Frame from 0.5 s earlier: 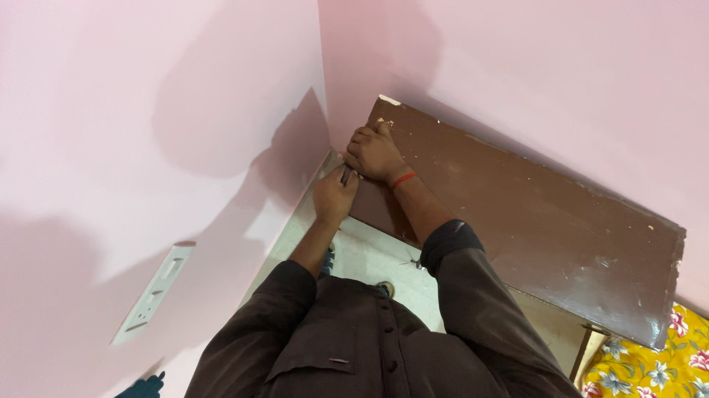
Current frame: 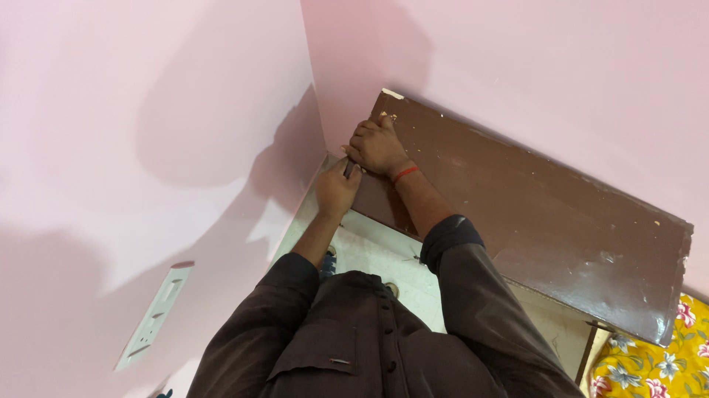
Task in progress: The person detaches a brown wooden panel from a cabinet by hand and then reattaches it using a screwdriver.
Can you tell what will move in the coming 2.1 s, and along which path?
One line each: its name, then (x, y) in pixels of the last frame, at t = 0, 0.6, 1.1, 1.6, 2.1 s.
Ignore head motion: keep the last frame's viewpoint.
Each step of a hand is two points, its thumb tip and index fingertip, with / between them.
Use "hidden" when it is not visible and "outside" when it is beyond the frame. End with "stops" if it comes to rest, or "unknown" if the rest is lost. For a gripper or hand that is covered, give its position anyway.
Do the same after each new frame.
brown wooden panel: (517, 217) (523, 221) (491, 190) (500, 201) (493, 201)
left hand: (360, 166)/(352, 164) (362, 164)/(356, 154) (365, 166)/(356, 146) (425, 214)/(420, 192) (420, 230)/(420, 200)
right hand: (345, 148)/(358, 150) (358, 156)/(357, 145) (540, 277)/(579, 277) (538, 282)/(581, 283) (532, 290)/(570, 282)

